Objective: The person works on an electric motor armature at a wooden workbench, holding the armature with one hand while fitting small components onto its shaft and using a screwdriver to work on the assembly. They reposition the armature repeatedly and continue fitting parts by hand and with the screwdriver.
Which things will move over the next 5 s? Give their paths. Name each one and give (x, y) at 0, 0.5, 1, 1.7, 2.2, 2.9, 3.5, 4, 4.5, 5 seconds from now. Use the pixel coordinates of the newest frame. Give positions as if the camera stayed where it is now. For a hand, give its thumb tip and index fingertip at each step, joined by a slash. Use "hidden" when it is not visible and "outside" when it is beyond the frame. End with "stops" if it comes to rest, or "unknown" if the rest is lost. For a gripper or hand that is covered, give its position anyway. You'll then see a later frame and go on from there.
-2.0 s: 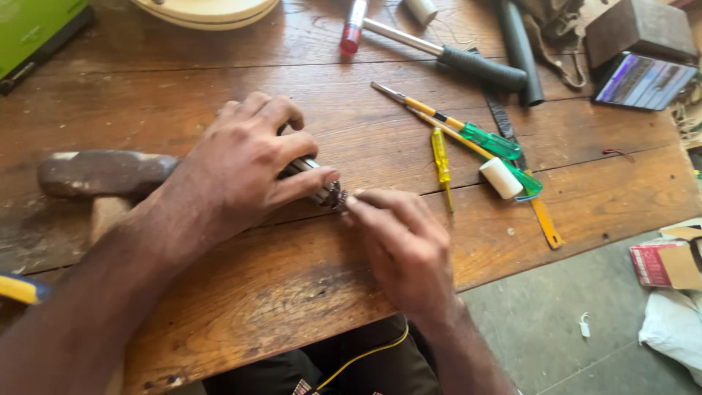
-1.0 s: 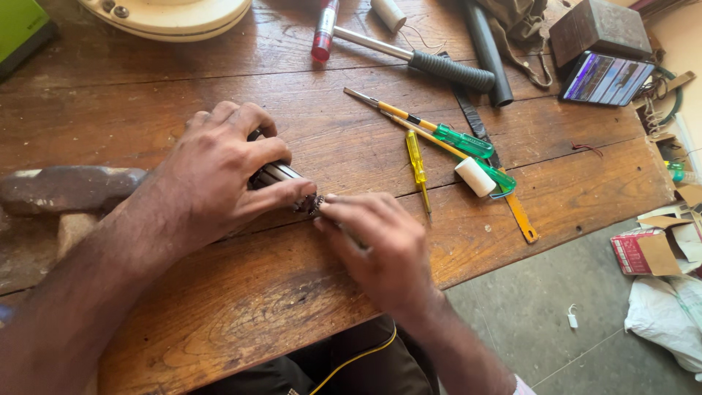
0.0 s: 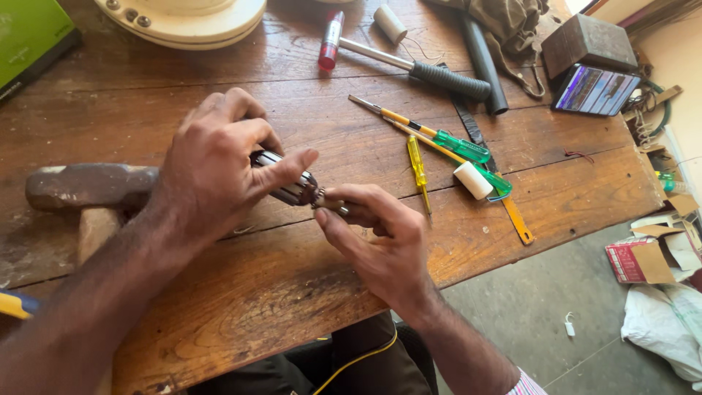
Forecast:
metal motor armature with copper commutator: (274, 176) (318, 183) (340, 189) (407, 181) (434, 179) (426, 182) (388, 169) (367, 159) (346, 142) (333, 155)
small piece of brown sandpaper: (330, 203) (373, 196) hidden hidden hidden hidden (442, 184) (401, 190) (399, 174) (411, 154)
left hand: (313, 170)/(269, 158) (326, 197)/(321, 161) (339, 155)/(331, 154) (404, 148)/(400, 144) (438, 151)/(422, 150) (424, 155)/(420, 151) (378, 173)/(378, 144) (373, 174)/(366, 143) (374, 165)/(356, 147) (337, 169)/(339, 141)
right hand: (321, 220)/(327, 191) (368, 212)/(376, 175) (358, 221)/(362, 189) (423, 190)/(438, 191) (434, 194)/(450, 199) (421, 209)/(432, 175) (444, 192)/(439, 161) (414, 193)/(418, 169) (401, 182)/(402, 167) (415, 162)/(420, 147)

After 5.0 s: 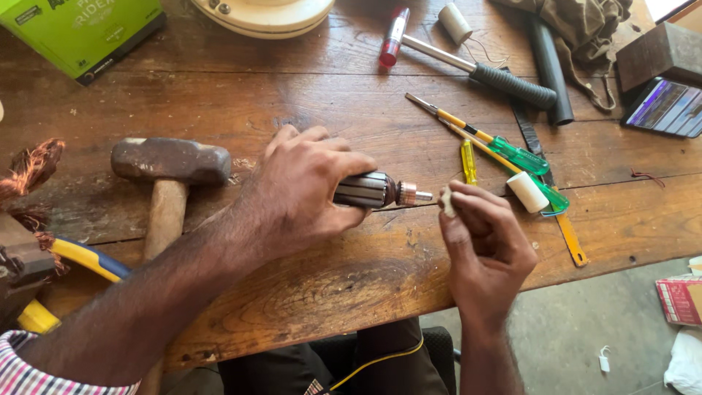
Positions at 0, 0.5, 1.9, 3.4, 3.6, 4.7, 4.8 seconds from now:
metal motor armature with copper commutator: (356, 190) (366, 216) (356, 258) (371, 264) stops
small piece of brown sandpaper: (446, 201) (418, 230) (405, 279) (421, 273) stops
left hand: (359, 207)/(365, 175) (370, 260)/(375, 195) (352, 293)/(356, 239) (373, 300)/(367, 245) stops
right hand: (450, 212)/(458, 195) (421, 237)/(423, 223) (401, 288)/(407, 269) (438, 278)/(438, 254) (437, 273)/(434, 256) (434, 278)/(434, 264) (434, 277)/(434, 265)

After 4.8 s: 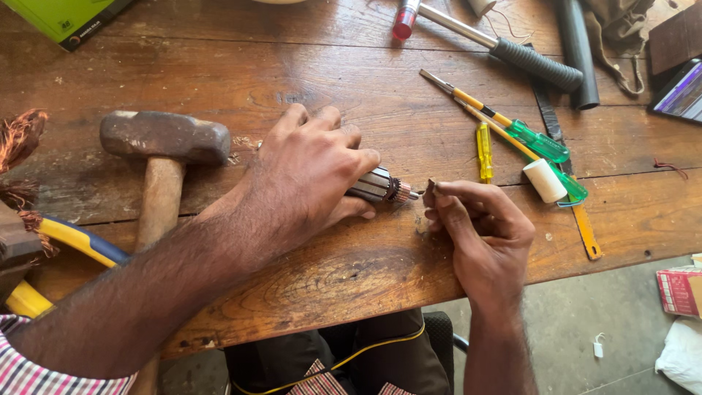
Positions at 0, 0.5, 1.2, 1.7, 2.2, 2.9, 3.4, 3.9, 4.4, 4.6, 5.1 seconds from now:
metal motor armature with copper commutator: (367, 184) (363, 183) (363, 162) (361, 148) (354, 143) (335, 145) (320, 145) (325, 149) stops
small piece of brown sandpaper: (430, 193) (432, 185) (433, 167) (430, 161) (416, 163) (394, 155) (358, 151) (358, 155) (352, 159) (352, 160) (374, 161)
left hand: (368, 220)/(362, 162) (363, 218)/(359, 163) (364, 202)/(361, 142) (360, 192)/(359, 133) (354, 185)/(352, 131) (339, 184)/(335, 133) (332, 179)/(314, 138) (332, 181)/(313, 142) (324, 185)/(306, 149) (326, 181)/(310, 146) (328, 185)/(318, 145)
right hand: (445, 198)/(445, 185) (441, 199)/(444, 180) (438, 182)/(444, 157) (432, 178)/(450, 134) (428, 171)/(427, 153) (396, 170)/(401, 151) (361, 162)/(364, 142) (362, 164)/(360, 144) (356, 162)/(355, 145) (359, 168)/(357, 149) (382, 172)/(384, 155)

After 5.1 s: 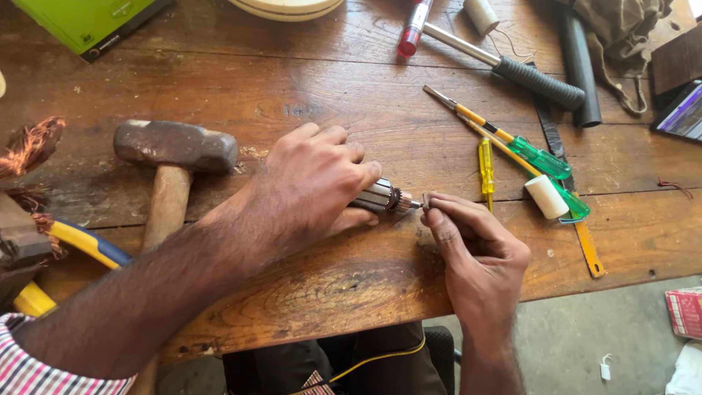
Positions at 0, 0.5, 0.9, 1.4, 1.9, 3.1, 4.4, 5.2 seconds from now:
metal motor armature with copper commutator: (371, 195) (360, 198) (344, 195) (342, 185) (348, 190) (297, 180) (339, 200) (346, 195)
small piece of brown sandpaper: (426, 204) (420, 208) (405, 204) (402, 191) (408, 202) (391, 244) (394, 209) (385, 206)
left hand: (368, 230)/(356, 181) (358, 234)/(350, 181) (347, 231)/(338, 180) (351, 221)/(332, 178) (370, 219)/(357, 156) (369, 254)/(373, 241) (340, 229)/(337, 176) (348, 221)/(356, 177)
right hand: (435, 217)/(437, 197) (425, 221)/(435, 194) (414, 216)/(417, 200) (402, 210)/(416, 179) (417, 212)/(419, 190) (401, 248)/(422, 228) (402, 209)/(413, 194) (387, 213)/(389, 201)

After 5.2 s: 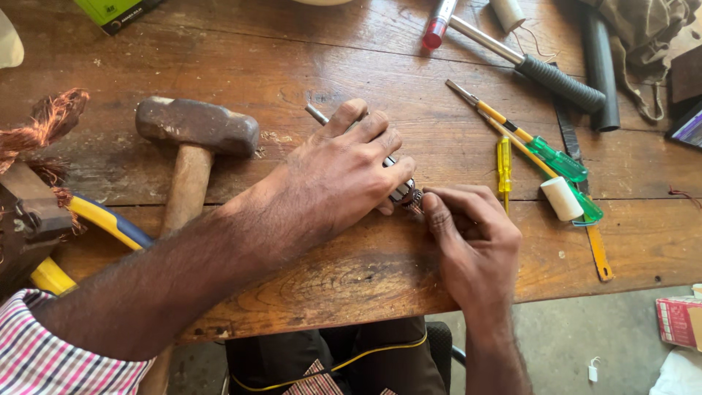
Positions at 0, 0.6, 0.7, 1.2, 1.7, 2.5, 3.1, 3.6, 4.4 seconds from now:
metal motor armature with copper commutator: (392, 180) (398, 175) (400, 175) (401, 171) (401, 168) (394, 165) stops
left hand: (385, 210)/(397, 163) (391, 206)/(402, 161) (395, 205)/(410, 158) (392, 201)/(408, 150) (391, 194)/(411, 148) (381, 185)/(402, 145) (381, 182)/(404, 139) (388, 196)/(407, 148) (392, 196)/(407, 145)
right hand: (427, 203)/(429, 191) (429, 204)/(431, 191) (432, 202)/(433, 190) (431, 196)/(438, 183) (432, 192)/(436, 181) (429, 191)/(435, 178) (431, 193)/(434, 183) (447, 203)/(445, 188) (434, 211)/(437, 187)

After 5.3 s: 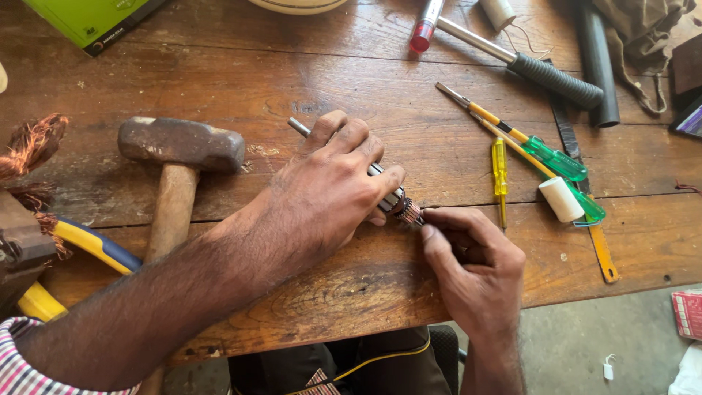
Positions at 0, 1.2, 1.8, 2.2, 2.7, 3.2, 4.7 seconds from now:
metal motor armature with copper commutator: (382, 189) (387, 188) (391, 186) (393, 192) (395, 190) (400, 189) (389, 196)
small piece of brown sandpaper: (424, 221) (428, 215) (422, 217) (424, 222) (428, 214) (436, 218) (441, 234)
left hand: (380, 222)/(392, 167) (381, 219)/(397, 168) (381, 214)/(397, 165) (385, 218)/(400, 169) (386, 213)/(406, 165) (393, 207)/(412, 166) (387, 228)/(397, 175)
right hand: (429, 231)/(431, 211) (428, 229)/(451, 210) (423, 241)/(423, 222) (427, 233)/(432, 214) (432, 224)/(437, 200) (437, 226)/(442, 212) (446, 245)/(454, 233)

